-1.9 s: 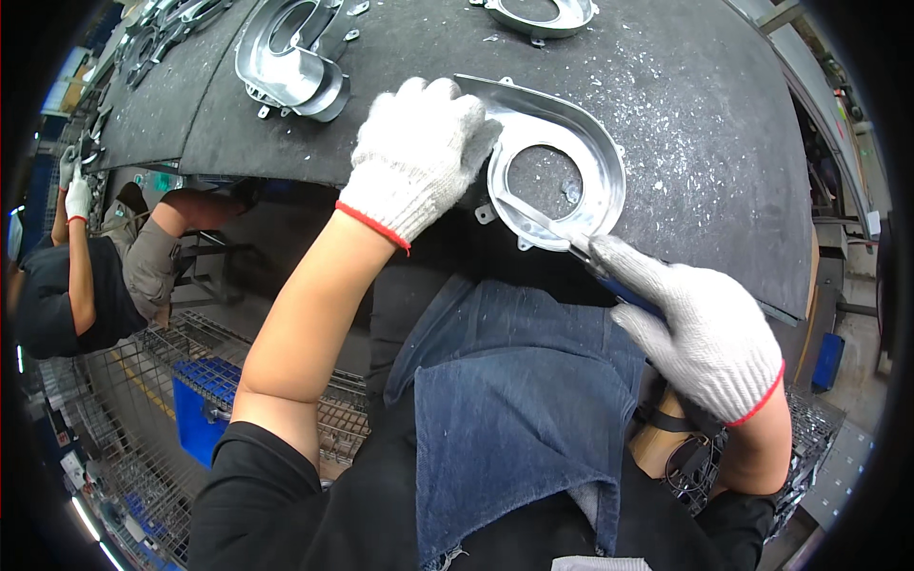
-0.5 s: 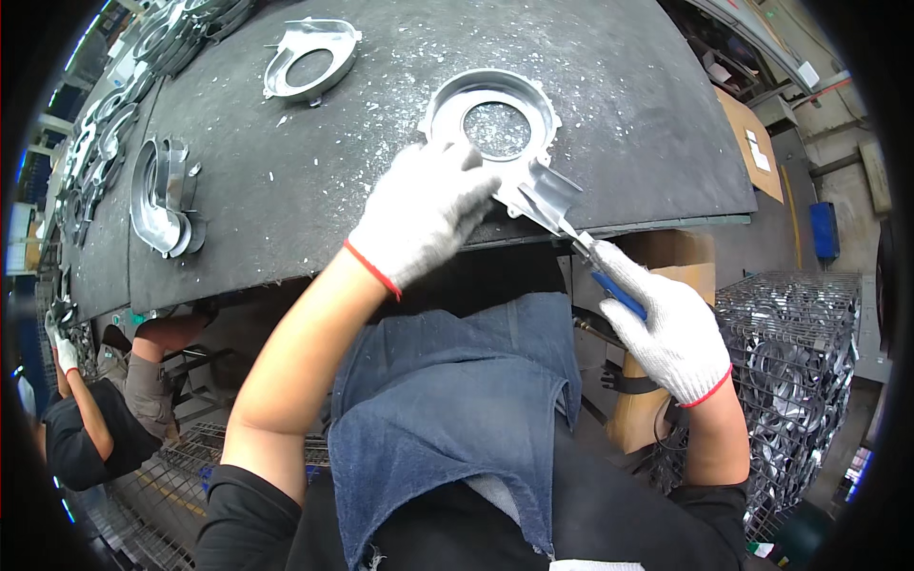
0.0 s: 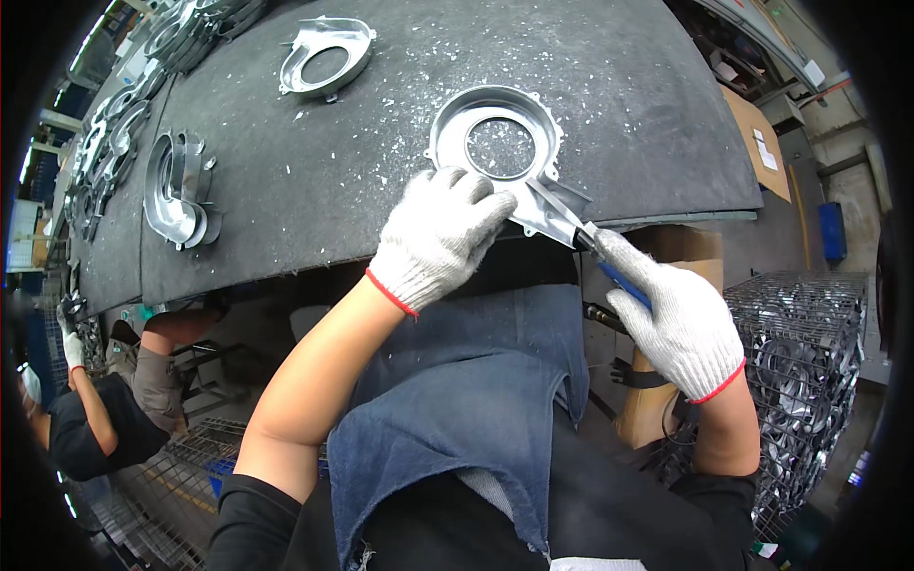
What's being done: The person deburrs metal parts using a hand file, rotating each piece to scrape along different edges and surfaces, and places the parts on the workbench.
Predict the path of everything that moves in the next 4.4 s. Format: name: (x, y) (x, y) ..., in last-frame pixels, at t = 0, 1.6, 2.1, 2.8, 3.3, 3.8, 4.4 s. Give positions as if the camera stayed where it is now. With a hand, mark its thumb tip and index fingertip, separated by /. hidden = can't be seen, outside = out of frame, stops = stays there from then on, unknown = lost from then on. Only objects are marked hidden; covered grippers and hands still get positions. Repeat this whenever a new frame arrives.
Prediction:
silver ring-shaped metal housing: (500, 154) (332, 125) (407, 144) (504, 108) (354, 107) (354, 126) (354, 118)
blue-handled pneumatic file: (607, 263) (451, 186) (503, 163) (468, 268) (447, 190) (419, 302) (449, 256)
left hand: (488, 228)/(508, 207) (244, 177)/(257, 148) (487, 67)/(447, 53) (511, 96)/(461, 78) (352, 95)/(340, 51) (360, 150)/(340, 103) (381, 158)/(336, 124)
right hand: (616, 299)/(604, 235) (460, 215)/(460, 141) (494, 207)/(491, 124) (509, 267)/(462, 254) (466, 233)/(439, 149) (430, 330)/(427, 262) (452, 295)/(437, 226)

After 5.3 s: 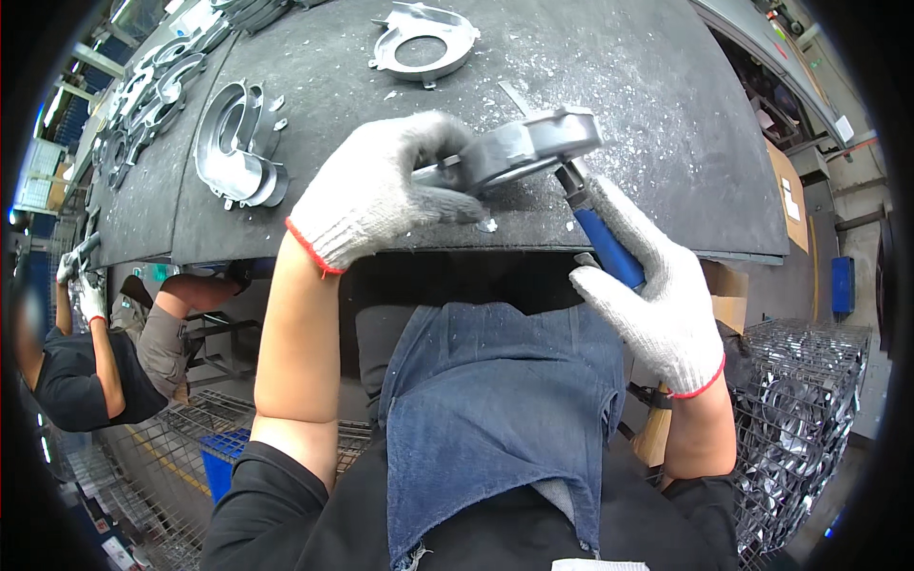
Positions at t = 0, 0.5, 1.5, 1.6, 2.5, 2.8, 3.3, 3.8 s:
silver ring-shaped metal housing: (521, 148) (473, 174) (281, 192) (171, 169) (227, 115) stops
silver ring-shaped metal housing: (424, 44) (424, 44) (424, 44) (424, 44) (490, 77) (546, 177) (514, 193) (527, 158)
blue-handled pneumatic file: (596, 228) (492, 285) (465, 401) (533, 386) (666, 138) (695, 185) (608, 353) (550, 303)
left hand: (458, 181)/(455, 130) (433, 232)/(425, 208) (346, 203)/(328, 161) (267, 162)/(253, 147) (519, 132)/(503, 107) (523, 249)/(492, 173) (443, 258)/(452, 239) (487, 215)/(480, 198)
right hand: (585, 270)/(593, 183) (505, 327)/(498, 267) (501, 438)/(442, 334) (560, 435)/(488, 289) (658, 152)/(649, 134) (715, 203)/(674, 170) (572, 415)/(609, 279) (542, 338)/(537, 246)

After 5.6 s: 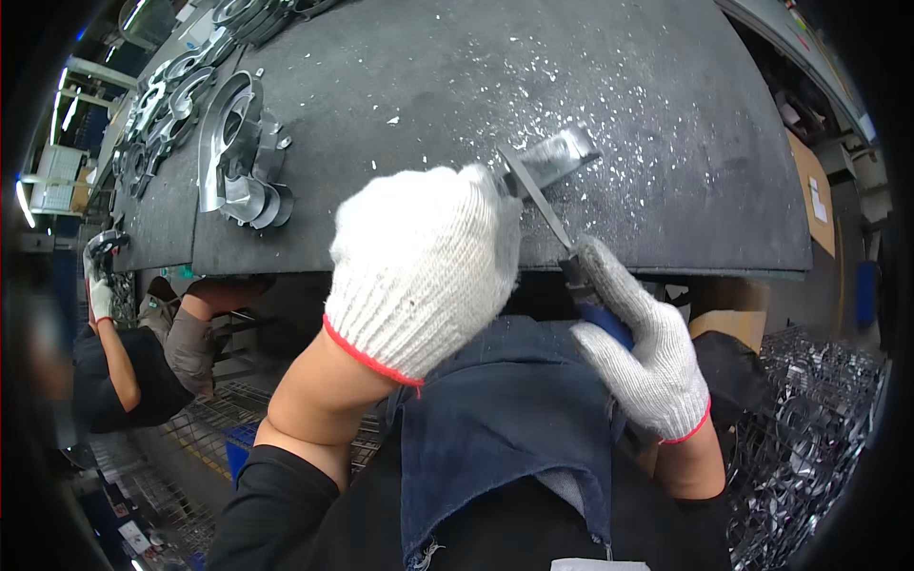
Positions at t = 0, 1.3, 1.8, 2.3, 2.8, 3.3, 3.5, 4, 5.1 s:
silver ring-shaped metal housing: (547, 161) (550, 172) (487, 163) (462, 223) (456, 226) (469, 203) (504, 173) (527, 175) (567, 147)
blue-handled pneumatic file: (588, 303) (607, 294) (583, 281) (544, 343) (530, 363) (483, 436) (580, 340) (596, 336) (669, 231)
left hand: (505, 204)/(472, 207) (534, 232)/(497, 239) (434, 172)/(442, 108) (407, 214)/(424, 165) (394, 247)/(423, 196) (428, 217)/(401, 191) (472, 215)/(419, 201) (521, 208)/(453, 186) (595, 139)/(576, 109)
right hand: (573, 340)/(584, 243) (581, 321)/(607, 231) (543, 308)/(579, 213) (531, 382)/(510, 291) (524, 397)/(499, 316) (497, 477)/(449, 407) (556, 416)/(557, 269) (579, 370)/(583, 277) (659, 264)/(671, 198)

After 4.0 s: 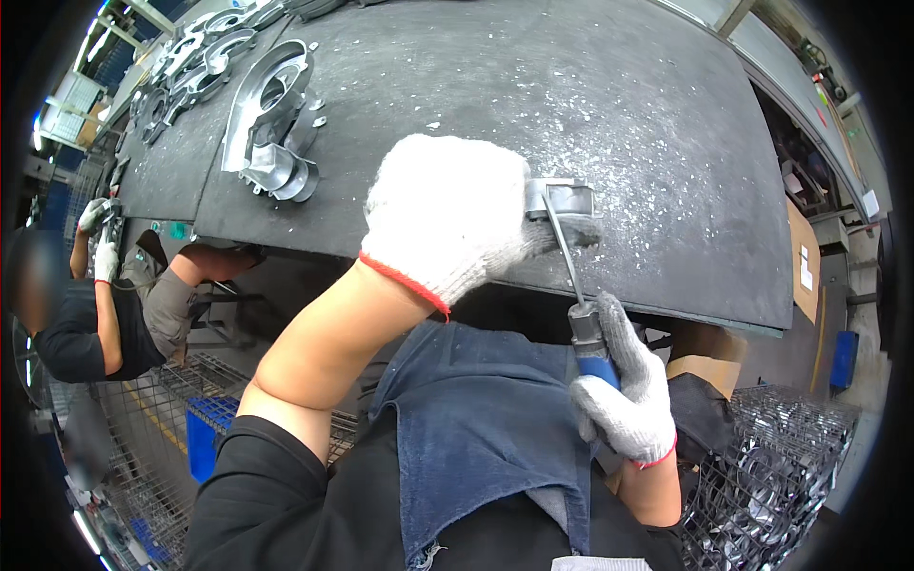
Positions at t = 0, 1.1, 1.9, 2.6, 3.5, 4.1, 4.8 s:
silver ring-shaped metal housing: (554, 200) (604, 188) (540, 212) (478, 193) (564, 222) (546, 208) (538, 175)
blue-handled pneumatic file: (593, 357) (671, 272) (569, 334) (552, 319) (603, 337) (589, 321) (644, 318)
left hand: (546, 229)/(488, 196) (621, 180)/(608, 150) (496, 241)/(492, 212) (423, 230)/(425, 173) (593, 235)/(538, 208) (558, 226)/(518, 200) (523, 211)/(503, 167)
right hand: (574, 386)/(588, 302) (657, 300)/(678, 244) (545, 363)/(568, 283) (521, 341)/(542, 262) (584, 351)/(609, 281) (568, 359)/(593, 273) (600, 359)/(655, 252)

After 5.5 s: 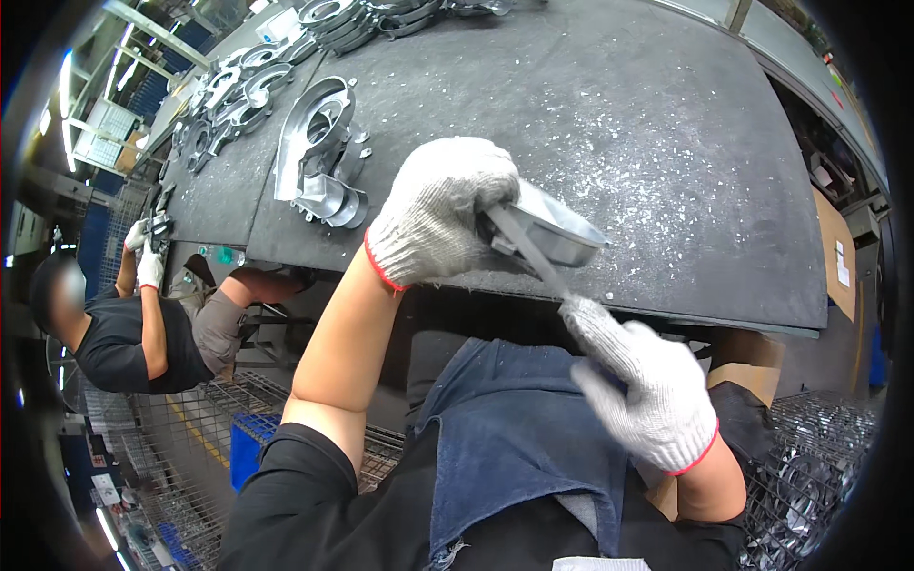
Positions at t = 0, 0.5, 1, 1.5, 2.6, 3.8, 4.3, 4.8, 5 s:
silver ring-shaped metal housing: (543, 228) (551, 236) (576, 247) (621, 212) hidden (619, 226) (636, 267) (582, 239) (579, 227)
blue-handled pneumatic file: (597, 345) (613, 386) (592, 395) (642, 377) (685, 344) (656, 375) (661, 399) (668, 386) (625, 359)
left hand: (521, 255)/(493, 208) (488, 268)/(492, 241) (517, 260)/(511, 227) (641, 247)/(561, 214) (683, 212)/(675, 173) (606, 267)/(591, 218) (623, 296)/(590, 274) (554, 265)/(534, 239) (558, 261)/(546, 226)
right hand: (583, 370)/(564, 304) (595, 437)/(570, 345) (582, 432)/(557, 340) (619, 439)/(640, 308) (669, 356)/(699, 293) (618, 401)/(663, 320) (641, 412)/(674, 340) (624, 437)/(669, 321) (605, 379)/(632, 304)

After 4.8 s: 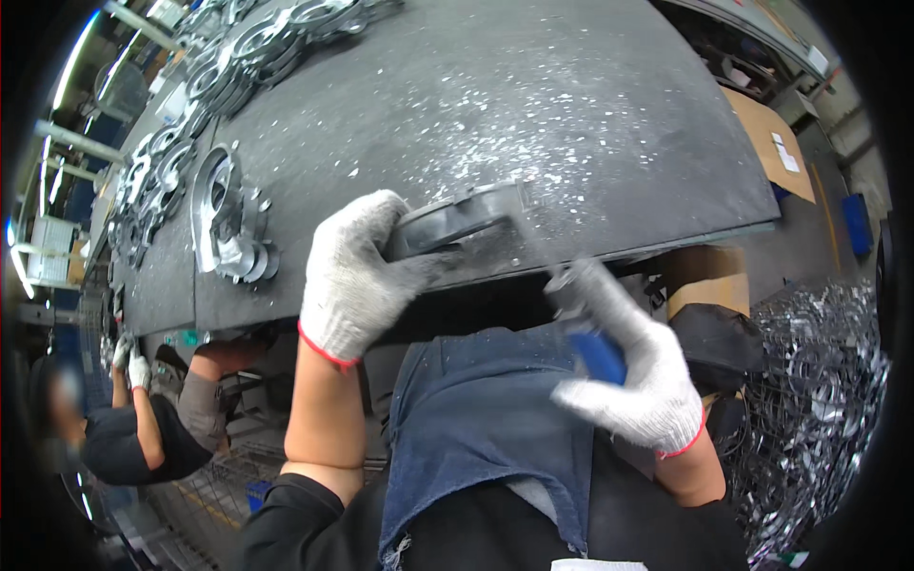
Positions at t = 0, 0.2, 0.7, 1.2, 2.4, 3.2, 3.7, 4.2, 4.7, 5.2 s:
silver ring-shaped metal housing: (457, 220) (448, 210) (453, 211) (453, 210) (517, 195) (538, 193) (502, 218) (439, 206) (465, 218) (431, 246)
blue-handled pneumatic file: (588, 335) (540, 321) (533, 331) (538, 320) (587, 310) (581, 325) (576, 312) (569, 308) (544, 300) (517, 342)
left hand: (439, 254)/(408, 237) (440, 249)/(414, 221) (468, 245)/(406, 234) (470, 236)/(406, 237) (545, 220)/(472, 208) (522, 203)/(500, 193) (515, 251)/(454, 248) (415, 228)/(386, 189) (456, 250)/(409, 222) (400, 263)/(361, 237)
right hand: (554, 401)/(571, 269) (527, 347)/(527, 265) (522, 355)/(496, 291) (525, 341)/(511, 271) (577, 357)/(559, 260) (573, 362)/(573, 260) (567, 341)/(564, 264) (543, 353)/(557, 243) (529, 323)/(524, 252) (497, 368)/(469, 311)

